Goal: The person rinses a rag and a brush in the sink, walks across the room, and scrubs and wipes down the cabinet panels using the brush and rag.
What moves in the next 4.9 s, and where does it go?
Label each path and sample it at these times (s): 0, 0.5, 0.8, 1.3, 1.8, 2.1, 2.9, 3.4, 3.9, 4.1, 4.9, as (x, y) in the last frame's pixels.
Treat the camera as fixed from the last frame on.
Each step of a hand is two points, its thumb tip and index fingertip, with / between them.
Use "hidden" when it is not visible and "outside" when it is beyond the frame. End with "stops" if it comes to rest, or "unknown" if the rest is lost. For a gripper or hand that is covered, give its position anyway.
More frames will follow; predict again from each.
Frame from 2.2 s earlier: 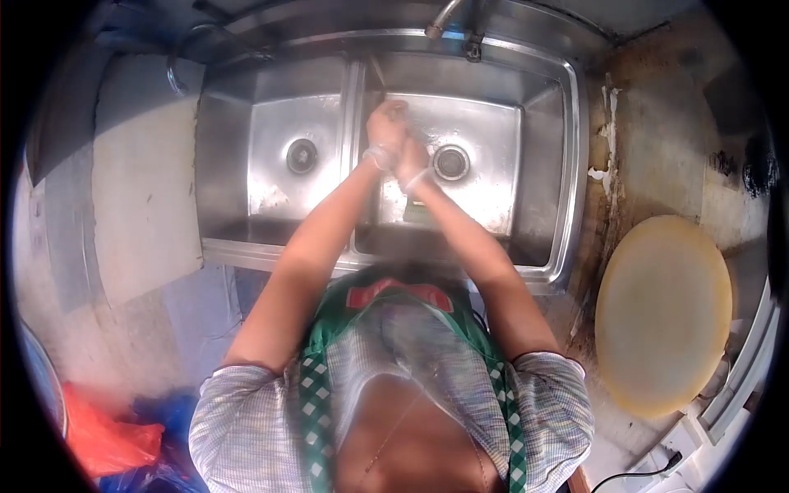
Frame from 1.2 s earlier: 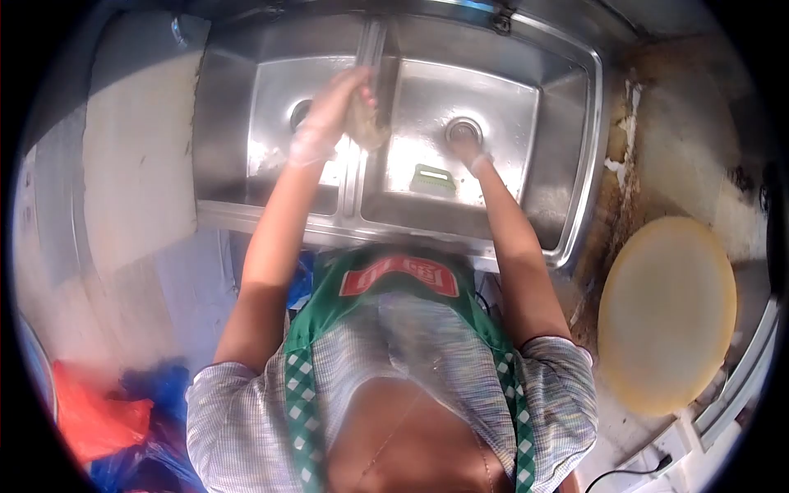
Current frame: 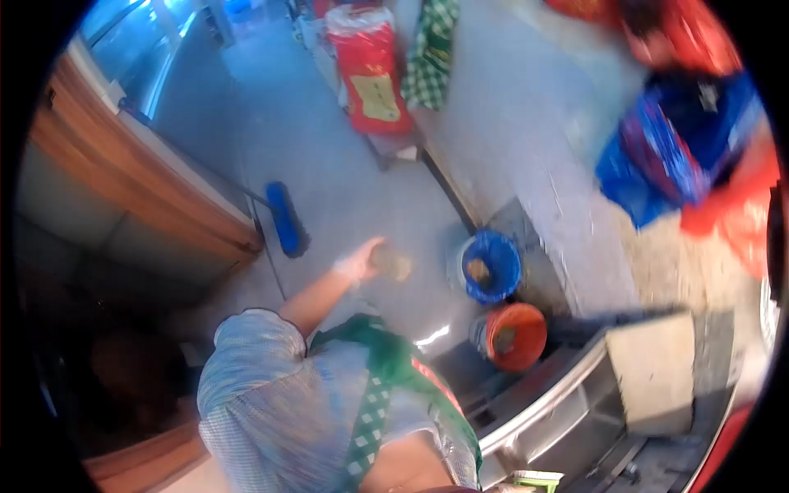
beige cleaning rag: (392, 263) (329, 193) (287, 130) (266, 67) (257, 34) (241, 18) (258, 9) (278, 15) (292, 15) (303, 24) (306, 29)
green scrub brush: (536, 482) (444, 166) (358, 73) (263, 37) (253, 7) outside outside (277, 5) (286, 22) (296, 34) (300, 31)
left hand: (383, 245)/(388, 251) (324, 185)/(330, 183) (281, 116)/(290, 123) (262, 61)/(264, 62) (256, 31)/(259, 29) (238, 19)/(241, 18) (259, 7)/(263, 7) (276, 14)/(280, 14) (291, 14)/(294, 14) (303, 25)/(303, 23) (306, 30)/(308, 27)
right hand: (537, 445)/(536, 443) (466, 190)/(465, 196) (376, 107)/(377, 108) (268, 69)/(266, 76) (265, 29)/(263, 33) (250, 19)/(249, 23) (261, 5)/(263, 8) (284, 20)/(287, 23) (289, 33)/(292, 35) (300, 44)/(304, 44) (304, 38)/(303, 36)

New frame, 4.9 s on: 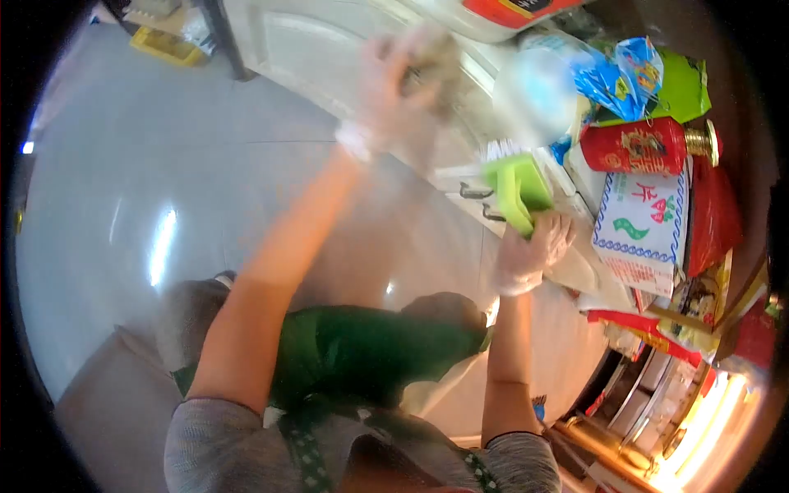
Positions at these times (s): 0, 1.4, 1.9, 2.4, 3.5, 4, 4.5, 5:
beige cleaning rag: (429, 68) outside outside outside outside outside outside (185, 5)
green scrub brush: (517, 186) (458, 124) (387, 28) (427, 48) (398, 67) (332, 43) outside outside
left hand: (439, 86)/(419, 37) outside outside outside outside outside outside outside
right hand: (520, 210)/(531, 214) (468, 153)/(499, 106) (402, 69)/(434, 27) (413, 93)/(443, 47) (422, 90)/(428, 61) (356, 67)/(360, 46) (281, 8)/outside outside

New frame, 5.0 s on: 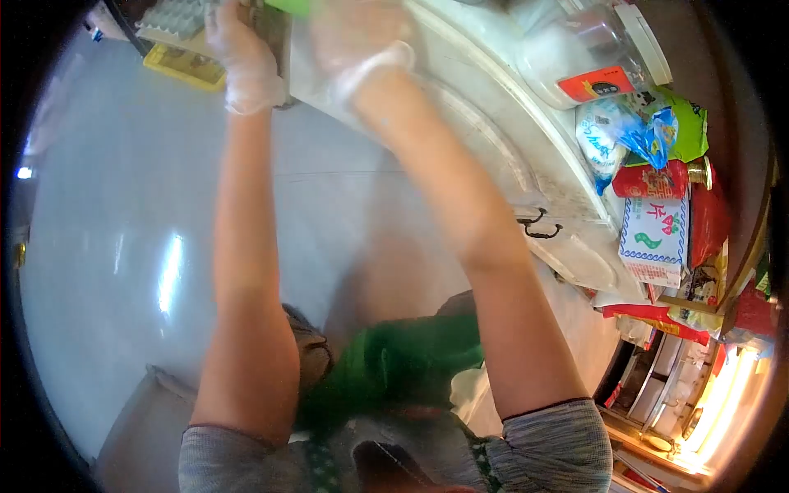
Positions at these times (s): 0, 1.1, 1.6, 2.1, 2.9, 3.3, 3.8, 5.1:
beige cleaning rag: (261, 22) hidden hidden hidden (297, 33) (307, 1) outside outside
green scrub brush: (291, 6) (359, 91) (414, 143) (456, 137) (383, 83) (438, 114) (526, 176) (556, 192)
left hand: (250, 5)/outside (117, 31)/(138, 13) (121, 25)/(133, 14) (129, 14)/(153, 4) outside outside outside outside
right hand: outside (388, 115)/(377, 95) (433, 152)/(431, 141) (470, 131)/(471, 107) (428, 110)/(432, 99) (471, 145)/(480, 127) (533, 198)/(541, 186) (563, 216)/(577, 198)

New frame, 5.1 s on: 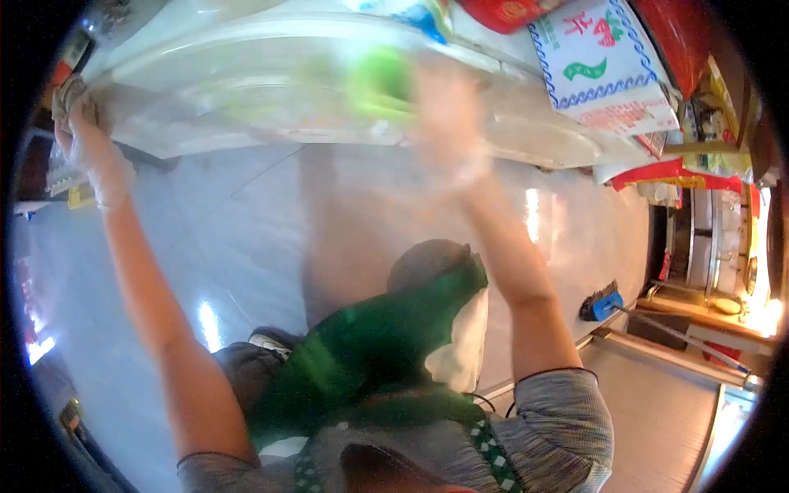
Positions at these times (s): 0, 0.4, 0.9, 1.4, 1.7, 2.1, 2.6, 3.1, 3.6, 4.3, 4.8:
beige cleaning rag: (74, 104) (79, 103) (337, 70) (99, 99) (128, 269) (161, 290) (163, 295) (161, 298) (165, 299) (121, 177) (99, 129)
green scrub brush: (380, 81) (194, 76) (493, 106) (295, 76) (257, 61) (56, 144) (95, 144) (122, 172) (128, 167) (247, 165) (359, 188)
left hand: (77, 98)/(67, 98) (78, 100)/(69, 101) (315, 76)/(320, 43) (94, 85)/(77, 82) (110, 263)/(104, 252) (163, 293)/(156, 290) (165, 294)/(158, 295) (166, 299)/(157, 297) (168, 298)/(158, 295) (121, 183)/(120, 179) (86, 136)/(77, 140)
right hand: (421, 102)/(413, 69) (241, 82)/(241, 61) (465, 124)/(506, 88) (304, 93)/(308, 37) (271, 76)/(250, 21) (83, 132)/(76, 106) (113, 140)/(92, 129) (128, 166)/(116, 165) (132, 163)/(126, 163) (258, 169)/(241, 145) (364, 209)/(357, 166)

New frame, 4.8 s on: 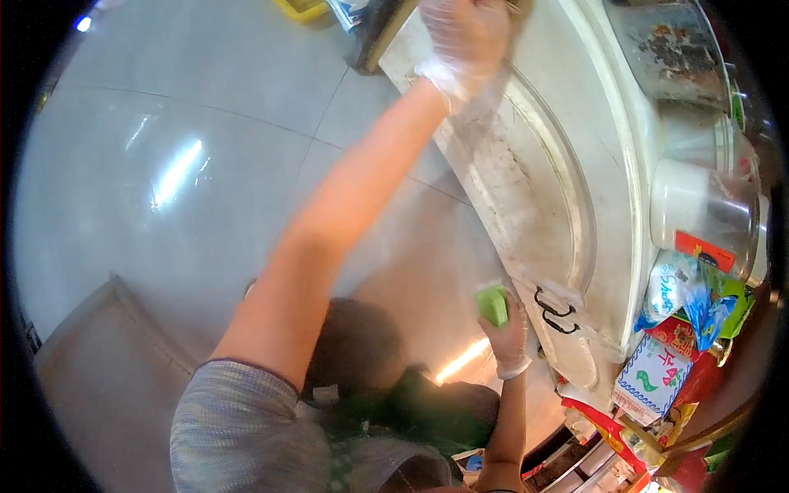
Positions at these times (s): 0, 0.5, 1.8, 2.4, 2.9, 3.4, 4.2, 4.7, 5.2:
beige cleaning rag: (499, 18) (461, 51) (570, 252) (440, 123) (505, 250) (420, 97) (356, 243) (296, 221) (288, 214)
green scrub brush: (493, 304) (490, 307) (516, 357) (527, 358) (523, 351) (531, 345) (568, 277) (527, 258) (545, 256)
left hand: outside (474, 82)/(444, 60) (563, 251)/(578, 236) (448, 119)/(455, 120) (496, 295)/(515, 283) (411, 75)/(431, 78) (353, 220)/(368, 210) (279, 196)/(296, 176) (269, 194)/(282, 176)
right hand: (482, 320)/(507, 290) (482, 328)/(502, 295) (507, 375)/(529, 345) (514, 374)/(540, 347) (511, 363)/(533, 339) (521, 355)/(544, 332) (558, 280)/(586, 270) (528, 252)/(536, 246) (536, 262)/(550, 253)

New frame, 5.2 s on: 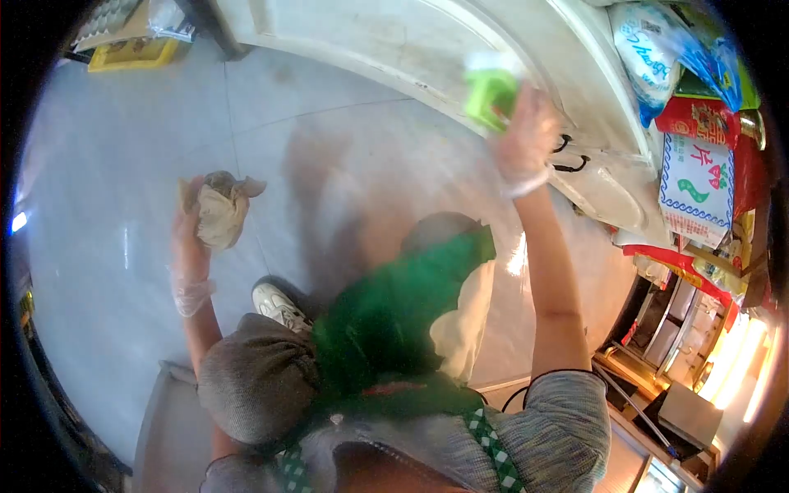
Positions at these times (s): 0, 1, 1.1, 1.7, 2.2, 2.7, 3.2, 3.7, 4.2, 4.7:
beige cleaning rag: (222, 210) (186, 214) (183, 216) (102, 267) hidden hidden hidden hidden hidden hidden
green scrub brush: (491, 94) (295, 50) (263, 47) (247, 60) (331, 227) hidden hidden hidden hidden hidden
left hand: (192, 204)/(202, 183) (159, 234)/(157, 193) (160, 235)/(155, 198) (77, 293)/(79, 264) unknown
right hand: (487, 105)/(494, 88) (322, 50)/(324, 40) (303, 51)/(306, 46) (271, 53)/(276, 53) (312, 317)/(370, 145) unknown

